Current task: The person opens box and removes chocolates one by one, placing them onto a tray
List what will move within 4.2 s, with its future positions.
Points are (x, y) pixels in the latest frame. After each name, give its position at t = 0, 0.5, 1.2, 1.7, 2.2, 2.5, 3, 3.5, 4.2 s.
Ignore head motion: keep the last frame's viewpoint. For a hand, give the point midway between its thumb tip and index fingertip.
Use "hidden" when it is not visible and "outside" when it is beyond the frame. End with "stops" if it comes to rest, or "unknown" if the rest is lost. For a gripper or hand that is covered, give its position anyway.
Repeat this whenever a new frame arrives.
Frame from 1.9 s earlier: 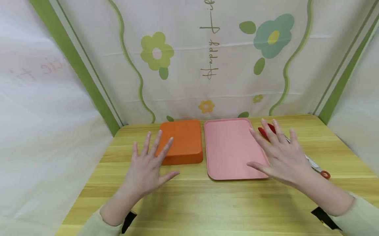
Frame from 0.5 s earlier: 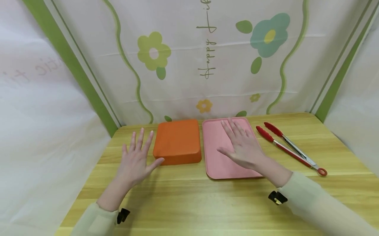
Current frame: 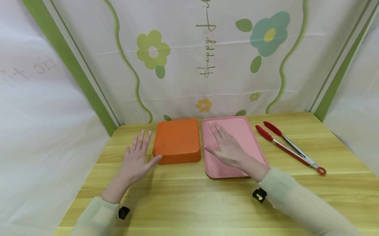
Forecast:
right hand: (208, 135) (199, 138) (196, 139) stops

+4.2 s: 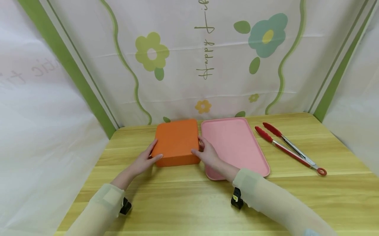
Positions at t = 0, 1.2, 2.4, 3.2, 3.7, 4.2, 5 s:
orange square box lid: (176, 138) (175, 138) (174, 136) (173, 134) (175, 138) (177, 150) (178, 172)
right hand: (195, 143) (195, 141) (193, 139) (194, 138) (197, 138) (200, 145) (201, 161)

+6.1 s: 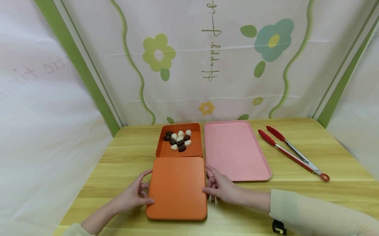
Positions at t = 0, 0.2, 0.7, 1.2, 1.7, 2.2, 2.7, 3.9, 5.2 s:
right hand: (203, 178) (204, 181) (203, 182) (202, 182) (203, 182) (207, 176) (222, 166) (253, 146) (290, 147)

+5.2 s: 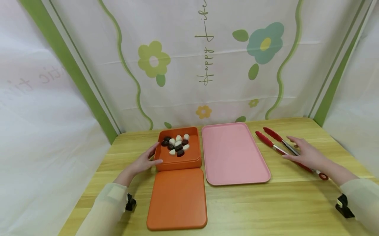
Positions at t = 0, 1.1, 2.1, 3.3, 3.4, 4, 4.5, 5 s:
red-tipped metal tongs: (287, 150) (285, 149) (284, 138) (258, 127) (256, 128) (239, 130) (218, 132) (203, 140)
right hand: (287, 147) (287, 150) (290, 141) (266, 130) (263, 131) (243, 133) (223, 134) (209, 141)

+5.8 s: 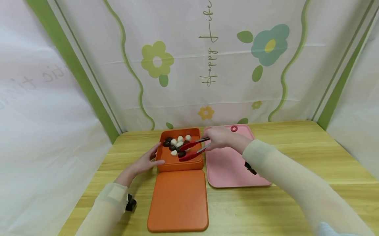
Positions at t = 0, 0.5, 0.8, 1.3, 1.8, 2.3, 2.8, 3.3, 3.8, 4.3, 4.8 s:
red-tipped metal tongs: (201, 146) (200, 146) (198, 148) (200, 146) (207, 135) (224, 127) (235, 123) (237, 128) (235, 130) (232, 131) (232, 132)
dark chocolate piece: (182, 154) (181, 155) (180, 156) (180, 153) (183, 142) (198, 132) (210, 127) (214, 131) (214, 134) stops
right hand: (205, 148) (205, 149) (203, 151) (205, 149) (210, 136) (229, 131) (240, 126) (242, 129) (239, 131) (235, 132) (236, 131)

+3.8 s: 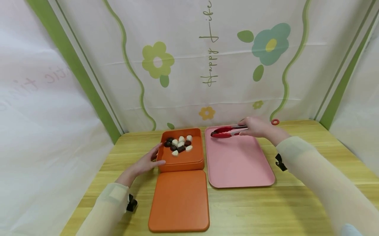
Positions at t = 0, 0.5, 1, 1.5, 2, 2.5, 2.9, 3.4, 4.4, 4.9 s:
red-tipped metal tongs: (236, 130) (233, 131) (233, 132) (233, 125) (220, 131) (209, 137) (200, 144) (195, 148) stops
right hand: (240, 131) (236, 132) (237, 131) (236, 126) (223, 133) (211, 139) (204, 146) (197, 149) stops

